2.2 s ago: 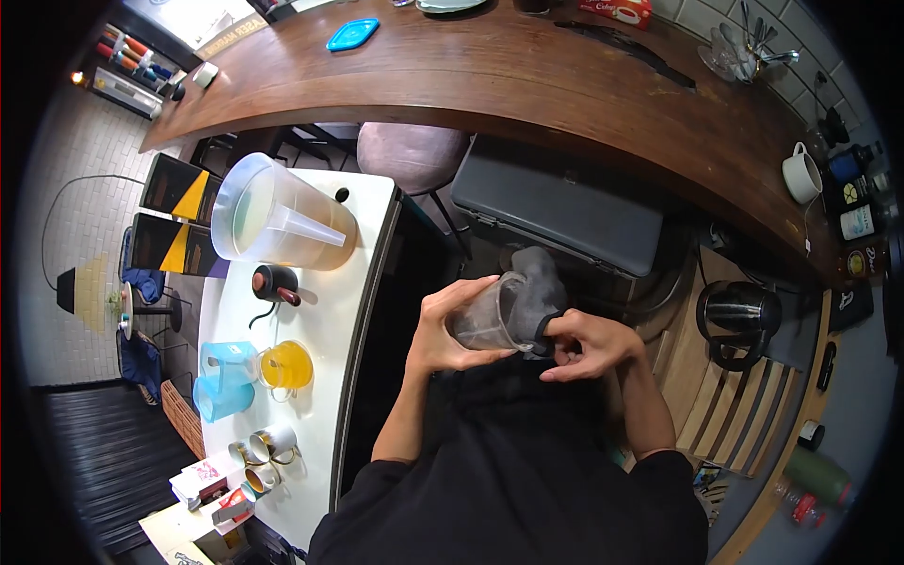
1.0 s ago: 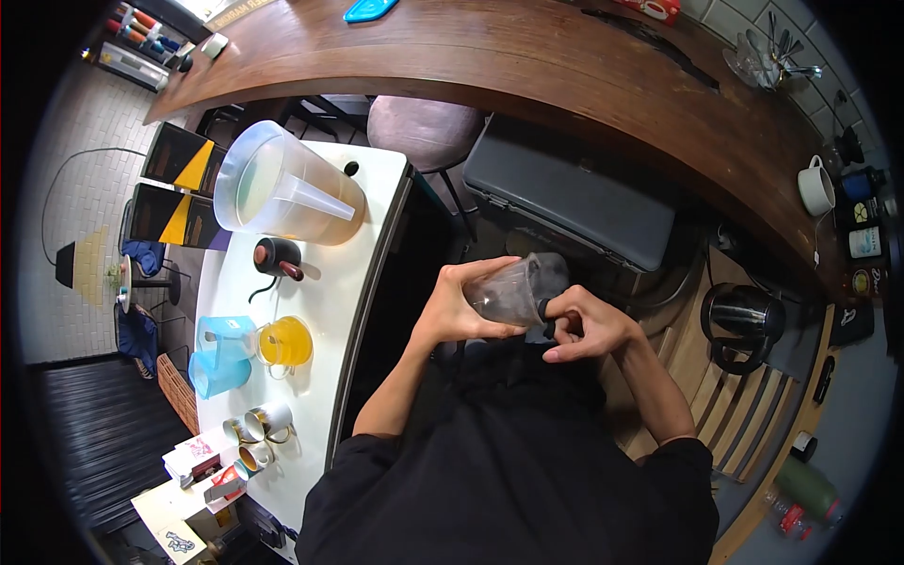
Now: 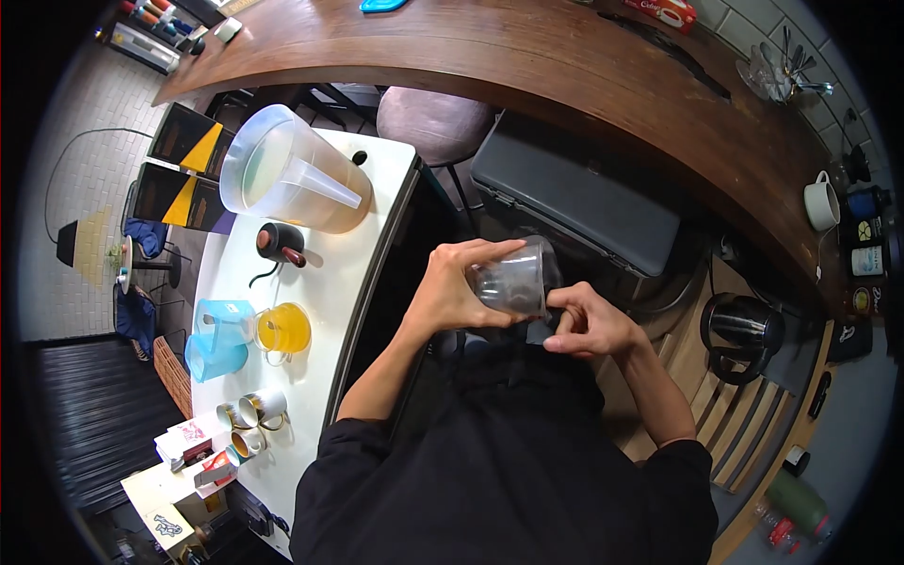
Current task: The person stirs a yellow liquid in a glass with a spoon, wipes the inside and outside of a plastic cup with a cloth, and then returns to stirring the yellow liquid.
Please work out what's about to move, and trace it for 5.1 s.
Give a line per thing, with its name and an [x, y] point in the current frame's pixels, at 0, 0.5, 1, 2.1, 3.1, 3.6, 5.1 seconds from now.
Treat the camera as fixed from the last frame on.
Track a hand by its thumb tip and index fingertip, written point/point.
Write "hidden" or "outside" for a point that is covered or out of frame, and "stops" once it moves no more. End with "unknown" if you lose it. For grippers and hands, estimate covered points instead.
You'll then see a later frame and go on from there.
clear plastic cup: [511, 278] [511, 285] [511, 284] [539, 257] [519, 260] [520, 274] [513, 268]
gray and yellow-green cloth: [528, 275] [530, 288] [523, 284] [564, 244] [539, 276] [542, 293] [540, 290]
left hand: [513, 309]/[521, 238] [511, 312]/[524, 246] [495, 306]/[528, 249] [540, 226]/[544, 224] [519, 242]/[511, 208] [520, 278]/[500, 216] [498, 265]/[503, 213]
right hand: [543, 338]/[552, 324] [585, 305]/[535, 296] [536, 281]/[551, 310] [540, 305]/[540, 319] [527, 357]/[513, 308] [582, 298]/[570, 307] [510, 351]/[498, 313]

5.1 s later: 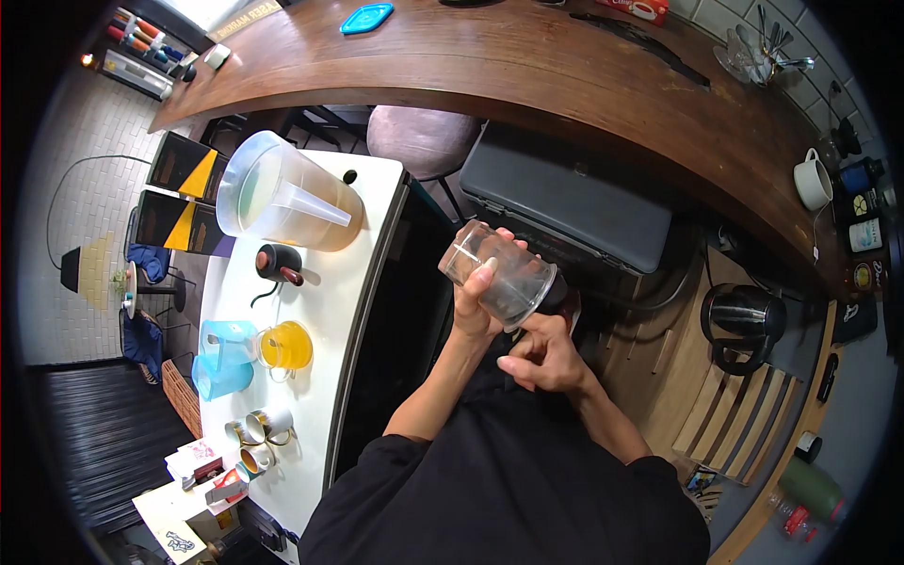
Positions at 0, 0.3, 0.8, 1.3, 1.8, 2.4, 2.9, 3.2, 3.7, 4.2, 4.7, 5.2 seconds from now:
clear plastic cup: [497, 274] [496, 283] [496, 294] [505, 279] [497, 277] [480, 281] [477, 299] [483, 288] [496, 266] [489, 276] [475, 275] [489, 284]
gray and yellow-green cloth: [525, 294] [522, 299] [522, 308] [527, 295] [518, 307] [508, 305] [507, 315] [509, 307] [540, 284] [526, 295] [499, 297] [513, 293]
left hand: [481, 272]/[484, 221] [485, 286]/[479, 219] [473, 318]/[482, 235] [479, 256]/[489, 221] [459, 268]/[477, 214] [434, 282]/[454, 218] [425, 315]/[450, 239] [426, 305]/[463, 226] [486, 238]/[485, 222] [467, 263]/[468, 216] [455, 270]/[449, 210] [464, 302]/[461, 220]
right hand: [499, 356]/[486, 319] [525, 364]/[495, 333] [566, 296]/[574, 325] [525, 305]/[527, 340] [572, 289]/[546, 313] [499, 380]/[475, 326] [547, 293]/[564, 324] [535, 295]/[553, 328] [503, 311]/[508, 337] [585, 290]/[543, 293] [510, 364]/[476, 316] [597, 284]/[546, 327]

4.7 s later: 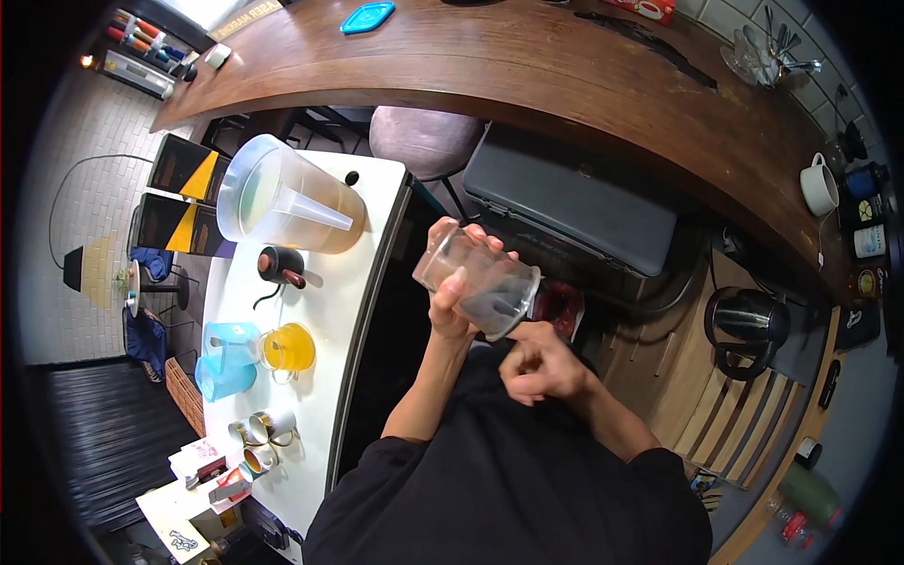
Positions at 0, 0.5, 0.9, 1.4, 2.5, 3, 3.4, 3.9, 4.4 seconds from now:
clear plastic cup: [477, 282] [491, 293] [485, 289] [482, 308] [500, 291] [497, 305] [483, 304] [478, 314] [508, 283]
gray and yellow-green cloth: [501, 305] [516, 303] [507, 307] [505, 322] [521, 301] [519, 309] [509, 312] [504, 316] [526, 290]
left hand: [457, 278]/[451, 216] [466, 311]/[464, 227] [457, 312]/[458, 222] [447, 339]/[459, 246] [474, 274]/[475, 223] [460, 313]/[471, 234] [442, 312]/[458, 230] [433, 329]/[458, 244] [466, 255]/[494, 223]
right hand: [512, 372]/[479, 323] [601, 294]/[548, 337] [497, 362]/[470, 337] [555, 307]/[532, 323] [535, 359]/[489, 336] [531, 376]/[482, 335] [512, 402]/[478, 367] [542, 305]/[509, 332] [509, 316]/[488, 327]

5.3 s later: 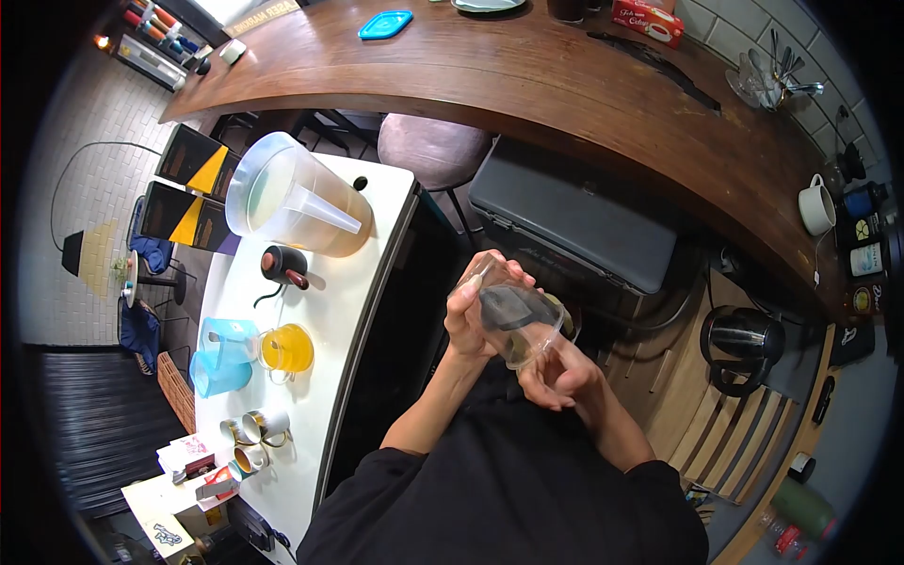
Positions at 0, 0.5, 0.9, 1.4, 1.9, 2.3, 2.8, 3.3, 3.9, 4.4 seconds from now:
clear plastic cup: [513, 311] [511, 311] [513, 323] [519, 305] [507, 302] [506, 305] [506, 322] [500, 327] [515, 305] [517, 316]
left hand: [461, 282]/[503, 254] [468, 285]/[507, 252] [467, 306]/[512, 268] [458, 297]/[505, 244] [476, 270]/[498, 249] [473, 286]/[498, 247] [475, 313]/[501, 254] [453, 336]/[500, 260] [496, 281]/[504, 244] [485, 303]/[512, 248]
right hand: [566, 375]/[492, 323] [529, 401]/[482, 340] [580, 361]/[504, 320] [515, 339]/[491, 317] [492, 372]/[477, 330] [551, 376]/[497, 324] [523, 406]/[477, 351] [513, 359]/[474, 343] [498, 378]/[482, 338] [524, 400]/[491, 334]

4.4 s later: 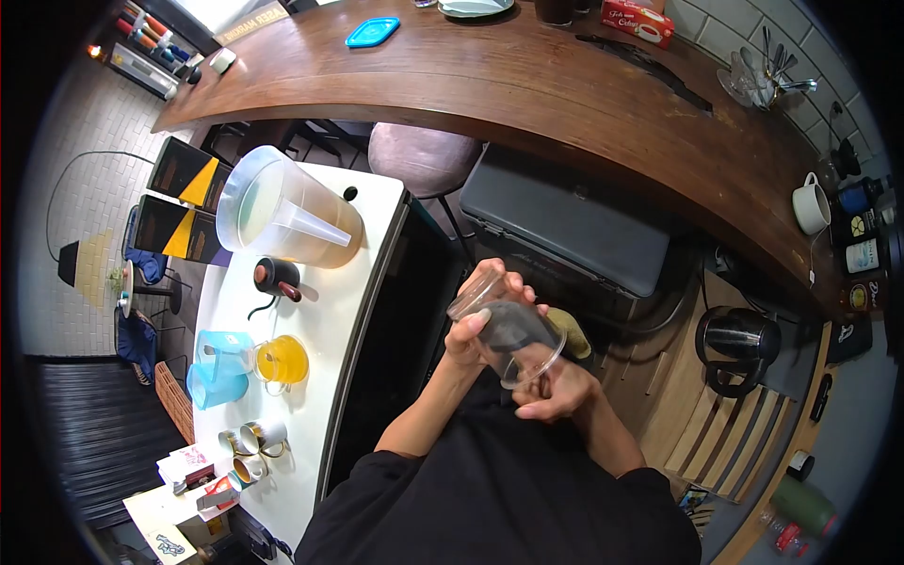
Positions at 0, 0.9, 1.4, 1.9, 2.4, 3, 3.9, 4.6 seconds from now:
clear plastic cup: [507, 328] [500, 349] [512, 322] [516, 336] [502, 354] [518, 332] [508, 355] [501, 349]
gray and yellow-green cloth: [527, 328] [518, 339] [539, 324] [527, 331] [512, 343] [519, 332] [523, 340] [514, 339]
left hand: [474, 316]/[501, 259] [453, 364]/[490, 288] [493, 295]/[494, 255] [492, 320]/[505, 266] [474, 341]/[491, 280] [471, 337]/[504, 254] [479, 335]/[502, 286] [456, 341]/[487, 287]
right hand: [516, 410]/[482, 345] [518, 377]/[470, 358] [496, 373]/[485, 358] [539, 401]/[490, 349] [499, 410]/[475, 361] [511, 382]/[478, 349] [517, 426]/[479, 367] [534, 382]/[480, 364]

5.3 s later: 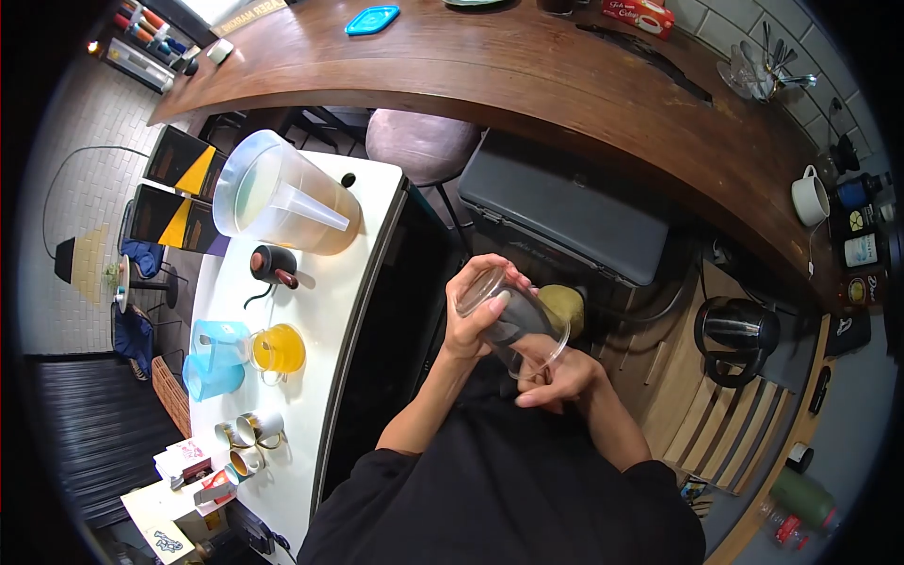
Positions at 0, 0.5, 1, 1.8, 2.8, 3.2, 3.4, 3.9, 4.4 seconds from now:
clear plastic cup: [513, 322] [506, 328] [503, 324] [492, 323] [464, 297] [469, 289] [477, 279] [497, 291] [502, 279]
gray and yellow-green cloth: [534, 314] [526, 322] [550, 305] [523, 319] [605, 197] [605, 202] [608, 195] stops
left hand: [501, 299]/[507, 252] [468, 310]/[490, 261] [465, 299]/[482, 256] [445, 301]/[471, 256] [421, 255]/[460, 251] [426, 251]/[465, 246] [435, 249]/[474, 247] [454, 245]/[501, 247] [488, 333]/[479, 245]
right hand: [519, 396]/[482, 341] [507, 393]/[487, 360] [511, 352]/[504, 324] [491, 399]/[510, 384] [622, 178]/[620, 195] [613, 207]/[621, 204] [577, 243]/[584, 214] [489, 317]/[485, 250] [489, 312]/[506, 243]

